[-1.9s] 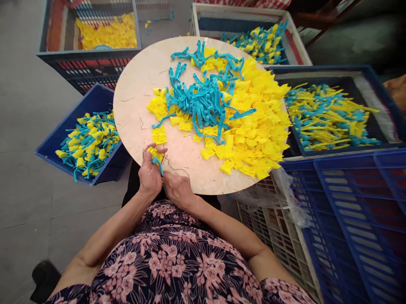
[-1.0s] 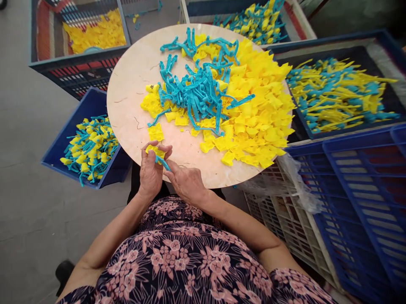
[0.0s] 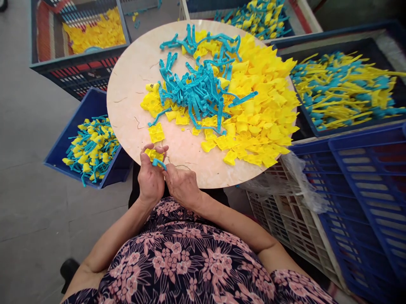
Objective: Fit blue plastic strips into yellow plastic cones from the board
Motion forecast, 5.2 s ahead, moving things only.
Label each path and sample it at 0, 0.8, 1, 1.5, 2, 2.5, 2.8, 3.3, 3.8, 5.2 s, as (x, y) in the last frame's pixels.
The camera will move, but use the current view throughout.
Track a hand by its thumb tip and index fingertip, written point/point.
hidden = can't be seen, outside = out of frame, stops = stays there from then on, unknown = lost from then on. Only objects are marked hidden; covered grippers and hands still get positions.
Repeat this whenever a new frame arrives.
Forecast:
yellow plastic cone half: (154, 155) (153, 160) (152, 158) (148, 159) (155, 157) (158, 153) (158, 153) (170, 153) (168, 153) (167, 150)
bent blue plastic strip: (160, 165) (155, 169) (155, 168) (150, 171) (157, 168) (161, 164) (165, 164) (173, 174) (166, 173) (173, 171)
bent blue plastic strip: (210, 127) (210, 127) (210, 127) (210, 127) (210, 127) (210, 127) (210, 127) (208, 126) (193, 154) (176, 153)
left hand: (143, 151)/(153, 148) (142, 150)/(151, 153) (140, 151)/(150, 152) (131, 153)/(148, 149) (138, 152)/(155, 149) (166, 157)/(158, 143) (166, 155)/(159, 146) (175, 154)/(172, 146) (169, 153)/(172, 146) (172, 152)/(171, 145)
right hand: (163, 171)/(166, 173) (162, 173)/(160, 168) (162, 173)/(162, 172) (163, 175)/(161, 179) (160, 173)/(162, 175) (163, 168)/(163, 163) (163, 171)/(165, 168) (216, 127)/(214, 129) (198, 145)/(192, 147) (184, 159)/(182, 157)

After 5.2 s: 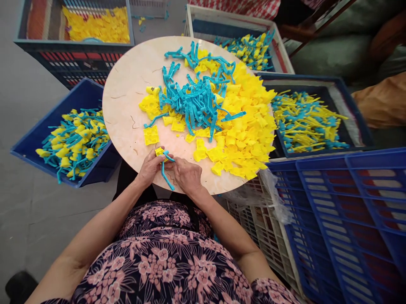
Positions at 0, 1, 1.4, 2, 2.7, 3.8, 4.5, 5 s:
bent blue plastic strip: (164, 175) (163, 176) (165, 174) (163, 176) (161, 176) (161, 176) (151, 176) (155, 178)
bent blue plastic strip: (169, 157) (167, 158) (168, 157) (168, 158) (168, 158) (176, 167) (170, 169) (173, 171)
yellow plastic cone half: (200, 155) (200, 155) (200, 155) (200, 155) (200, 155) (189, 155) (192, 159) (184, 157)
right hand: (176, 164)/(174, 161) (172, 167)/(171, 164) (170, 165)/(171, 160) (173, 166)/(173, 166) (170, 166)/(169, 163) (192, 160)/(192, 157) (198, 160)/(189, 152) (189, 156)/(187, 161)

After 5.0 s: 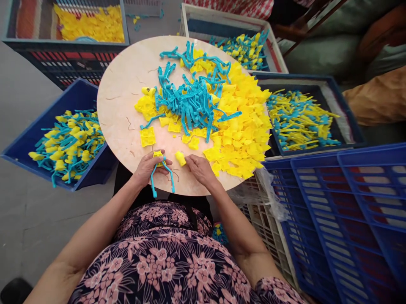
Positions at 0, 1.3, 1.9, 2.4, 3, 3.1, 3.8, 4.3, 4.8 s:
yellow plastic cone half: (158, 155) (160, 156) (158, 158) (160, 156) (152, 156) (153, 159) (161, 166) (161, 170) (151, 163)
bent blue plastic strip: (152, 180) (159, 177) (159, 179) (161, 178) (154, 182) (156, 183) (165, 190) (161, 194) (157, 185)
yellow plastic cone half: (181, 158) (163, 157) (161, 158) (163, 156) (156, 161) (157, 164) (164, 170) (164, 176) (154, 164)
left hand: (165, 158)/(165, 152) (158, 148)/(162, 149) (157, 146)/(164, 151) (158, 142)/(166, 156) (155, 154)/(159, 151) (156, 157)/(160, 152) (168, 173)/(171, 161) (166, 174)/(171, 166) (149, 150)/(153, 155)
right hand: (186, 157)/(184, 162) (163, 163)/(163, 158) (160, 164)/(165, 158) (163, 162)/(167, 161) (161, 163)/(163, 153) (157, 169)/(163, 157) (159, 178)/(163, 177) (156, 185)/(160, 178) (183, 163)/(174, 162)

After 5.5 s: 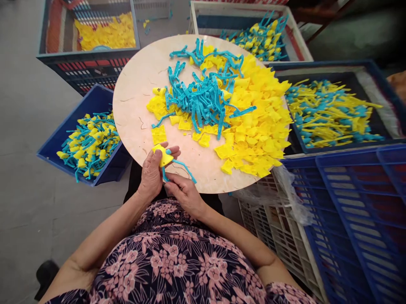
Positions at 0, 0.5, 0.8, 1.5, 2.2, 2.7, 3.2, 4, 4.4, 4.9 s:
yellow plastic cone half: (161, 154) (165, 165) (167, 166) (157, 155) (160, 153) (159, 155) (177, 172) (166, 163) (95, 172) hidden
bent blue plastic strip: (164, 176) (175, 191) (180, 189) (165, 184) (166, 182) hidden hidden hidden (101, 194) hidden
bent blue plastic strip: (185, 167) (181, 174) (184, 174) (170, 167) (167, 163) (167, 172) (186, 174) (156, 172) (112, 180) hidden
yellow plastic cone half: (166, 158) (170, 171) (171, 171) (161, 161) (163, 158) (162, 161) (178, 174) (167, 165) (96, 173) hidden
left hand: (160, 148)/(166, 146) (165, 163)/(173, 156) (169, 168)/(175, 158) (160, 152)/(163, 151) (163, 148)/(165, 151) (159, 153)/(167, 153) (186, 178)/(183, 171) (167, 174)/(164, 159) (99, 169)/(100, 172) (93, 166)/(96, 168)
right hand: (165, 183)/(158, 184) (168, 184)/(165, 162) (166, 179)/(166, 169) (164, 168)/(166, 167) (162, 170)/(166, 165) (166, 179)/(165, 168) (180, 177)/(177, 163) (191, 163)/(189, 154) (188, 170)/(187, 165) (187, 170)/(187, 166)

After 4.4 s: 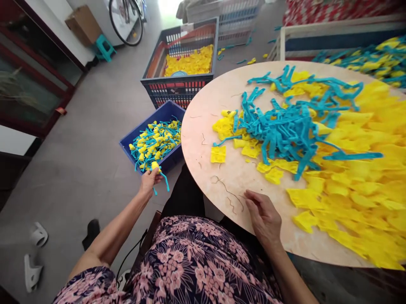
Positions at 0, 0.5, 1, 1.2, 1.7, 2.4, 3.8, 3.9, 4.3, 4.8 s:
yellow plastic cone half: (218, 155) (218, 155) (218, 155) (218, 154) (267, 170) (219, 185) (229, 176) (228, 176) (224, 174) (224, 172)
bent blue plastic strip: (226, 139) (226, 139) (226, 139) (226, 139) (226, 139) (226, 139) (236, 184) (235, 185) (230, 184) (225, 184)
left hand: (159, 166)/(158, 169) (153, 161)/(153, 163) (195, 159)/(194, 154) (206, 160)/(205, 156) (231, 175)/(228, 169) (220, 174)/(228, 178) (228, 165)/(233, 166) (227, 166)/(232, 167) (218, 163)/(228, 167) (217, 162)/(225, 165)
right hand: (247, 199)/(246, 193) (245, 199)/(244, 193) (227, 167)/(225, 159) (217, 161)/(216, 154) (278, 170)/(271, 172) (230, 178)/(219, 173) (234, 187)/(233, 184) (232, 187)/(231, 189) (232, 191)/(225, 187) (225, 190)/(222, 187)

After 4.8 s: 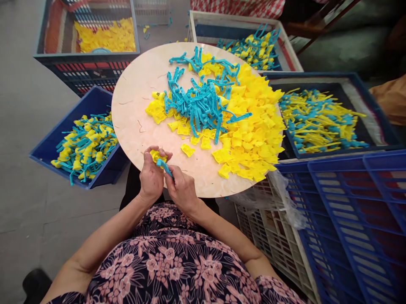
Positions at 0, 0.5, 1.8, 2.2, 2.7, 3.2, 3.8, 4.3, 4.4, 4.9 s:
yellow plastic cone half: (157, 157) (157, 159) (166, 155) (166, 155) (167, 156) (168, 155) (164, 154) (167, 155) stops
bent blue plastic strip: (165, 167) (160, 166) (167, 176) (166, 176) (167, 176) (170, 177) (166, 177) stops
bent blue plastic strip: (218, 129) (218, 129) (220, 126) (216, 130) (175, 159) (174, 160) (173, 163) (182, 170) stops
yellow plastic cone half: (225, 171) (225, 171) (225, 171) (225, 171) (225, 171) (225, 171) (225, 171) (216, 171) (199, 169) (198, 164)
left hand: (148, 149)/(157, 150) (149, 152)/(154, 152) (170, 153)/(167, 148) (169, 153)/(167, 148) (170, 154)/(169, 149) (172, 155)/(169, 149) (174, 156)/(168, 150) (177, 156)/(172, 151) stops
right hand: (166, 173)/(164, 171) (164, 173)/(161, 171) (216, 128)/(220, 128) (218, 127)/(217, 129) (179, 165)/(176, 162) (179, 166)/(177, 163) (179, 173)/(177, 164) (212, 174)/(211, 169) (206, 171)/(201, 170) (204, 172)/(202, 162)

